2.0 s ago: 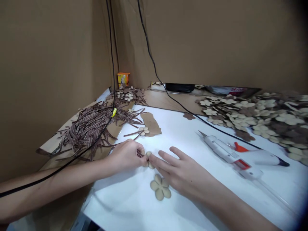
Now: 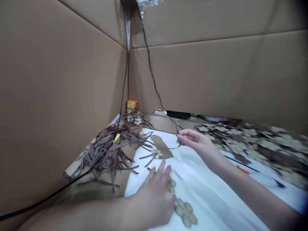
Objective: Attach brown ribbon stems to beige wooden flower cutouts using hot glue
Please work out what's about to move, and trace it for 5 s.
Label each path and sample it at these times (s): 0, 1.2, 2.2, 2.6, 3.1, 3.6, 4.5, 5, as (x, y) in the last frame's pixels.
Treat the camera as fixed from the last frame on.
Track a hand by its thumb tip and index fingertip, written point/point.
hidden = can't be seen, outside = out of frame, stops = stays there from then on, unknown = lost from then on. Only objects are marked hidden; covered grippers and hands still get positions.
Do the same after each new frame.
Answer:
small beige flower cutout: (172, 186) (172, 186) (172, 186) (172, 186) (172, 186) (172, 186) (171, 183) (165, 180)
folded brown ribbon stem: (150, 169) (150, 169) (150, 169) (150, 169) (150, 169) (150, 169) (160, 172) (159, 172)
long brown stitched ribbon stem: (178, 133) (190, 160) (191, 180) (190, 194) (188, 194) (186, 190) (195, 204) (185, 205)
left hand: (177, 199)/(172, 182) (175, 197)/(170, 183) (172, 195)/(169, 183) (170, 195)/(170, 181) (168, 194)/(170, 183) (168, 193)/(171, 182) (169, 177)/(169, 189) (170, 174)/(171, 178)
right hand: (177, 134)/(176, 135) (200, 165)/(194, 167) (193, 186)/(187, 169) (195, 195)/(188, 185) (198, 201)/(191, 194) (197, 199)/(186, 186) (213, 201)/(194, 194) (203, 206)/(174, 182)

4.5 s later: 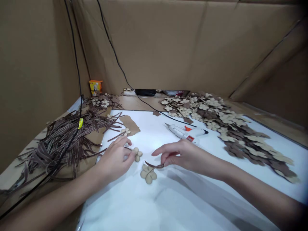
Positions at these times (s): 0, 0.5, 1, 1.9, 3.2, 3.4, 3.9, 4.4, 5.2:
small beige flower cutout: (137, 155) (133, 154) (130, 154) stops
long brown stitched ribbon stem: (154, 166) (142, 171) (139, 171) (150, 160) (153, 166) (152, 165) (154, 165) (155, 165) (151, 167)
left hand: (134, 150)/(135, 160) (134, 147)/(136, 151) (137, 138)/(138, 143) (158, 160)/(146, 166) (160, 166)/(152, 173) (156, 164)/(155, 174) (159, 167)/(153, 175) (159, 165)/(154, 175) (157, 167)/(154, 176)
right hand: (166, 158)/(153, 158) (157, 165)/(132, 155) (152, 170)/(134, 155) (152, 150)/(148, 145) (153, 163)/(153, 169) (153, 163)/(153, 168) (156, 166)/(157, 169) stops

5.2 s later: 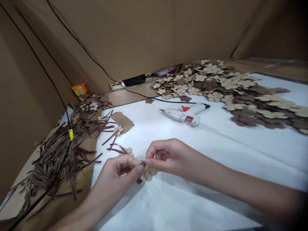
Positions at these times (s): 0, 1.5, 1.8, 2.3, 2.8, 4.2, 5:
long brown stitched ribbon stem: (141, 167) (139, 174) (138, 173) (137, 173) (137, 173) (138, 173) (136, 173)
left hand: (147, 166)/(146, 176) (143, 171)/(143, 182) (142, 170)/(141, 180) (142, 173)/(140, 179) (141, 173)/(137, 179) (142, 174)/(138, 179) (141, 176)/(140, 181)
right hand: (147, 163)/(149, 166) (145, 165)/(149, 173) (144, 167)/(147, 173) (148, 171)/(151, 177) (150, 172)/(153, 177) (155, 168)/(146, 162) (163, 185)/(153, 182)

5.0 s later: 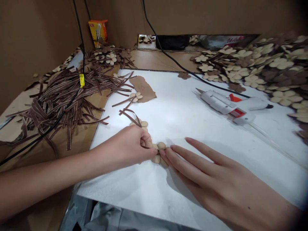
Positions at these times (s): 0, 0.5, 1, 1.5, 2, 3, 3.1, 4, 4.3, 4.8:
long brown stitched ribbon stem: (147, 147) (149, 151) (153, 155) (148, 153) (147, 156) (152, 163) (151, 163) (148, 155) (153, 156) (146, 156)
left hand: (153, 153)/(151, 158) (153, 144)/(148, 153) (150, 150)/(142, 159) (153, 161)/(142, 166) (162, 168)/(150, 173) (142, 162)/(130, 180) (139, 161)/(128, 180) (139, 137)/(117, 146) (148, 151)/(142, 152) (134, 146)/(131, 157)
right hand: (188, 174)/(167, 163) (186, 170)/(165, 162) (189, 166)/(165, 158) (183, 172)/(162, 161) (185, 171)/(161, 158) (183, 170)/(164, 159) (186, 171)/(164, 159) (197, 168)/(165, 161) (195, 169)/(164, 160) (193, 167)/(163, 158)

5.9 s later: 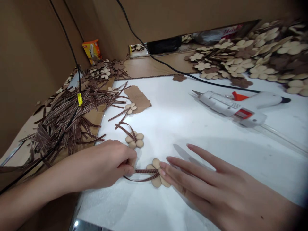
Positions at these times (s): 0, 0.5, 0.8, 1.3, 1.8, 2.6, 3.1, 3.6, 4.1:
large beige flower cutout: (159, 173) (159, 173) (159, 173) (164, 181) outside (146, 175) (148, 158) stops
long brown stitched ribbon stem: (142, 174) (143, 173) (152, 175) (152, 190) (134, 220) (134, 199) (134, 175) stops
left hand: (129, 165)/(123, 175) (141, 178)/(140, 173) (143, 176)/(142, 181) (139, 215)/(129, 226) (136, 158)/(128, 159) (141, 160)/(144, 170) (164, 141)/(162, 133) (200, 147)/(190, 145) (151, 92)/(151, 100)
right hand: (188, 187)/(163, 175) (192, 190)/(161, 175) (193, 183)/(163, 170) (183, 176)/(173, 173) (204, 137)/(206, 153) (228, 121)/(236, 132) (222, 111)/(180, 116) (251, 118)/(193, 116) (245, 121)/(226, 137)

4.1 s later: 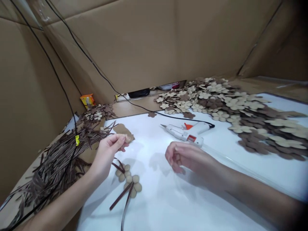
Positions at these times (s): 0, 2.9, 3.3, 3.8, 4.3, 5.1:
small beige flower cutout: (124, 173) (124, 173) (125, 174) (129, 169) (128, 175) (129, 170)
large beige flower cutout: (133, 185) (133, 185) (133, 188) (136, 177) (141, 171) (145, 166)
folded brown ribbon stem: (118, 165) (118, 165) (119, 166) (119, 177) (120, 192) (129, 191)
long brown stitched ribbon stem: (124, 200) (124, 200) (122, 205) (125, 194) (139, 192) (142, 187)
left hand: (128, 136)/(129, 140) (91, 137)/(100, 131) (121, 173)/(124, 169) (127, 166)/(128, 155) (132, 172)/(133, 173) (131, 170)/(130, 163)
right hand: (174, 150)/(170, 161) (220, 212)/(196, 201) (132, 181)/(133, 175) (133, 174)/(136, 175) (138, 168)/(143, 172) (142, 162)/(145, 166)

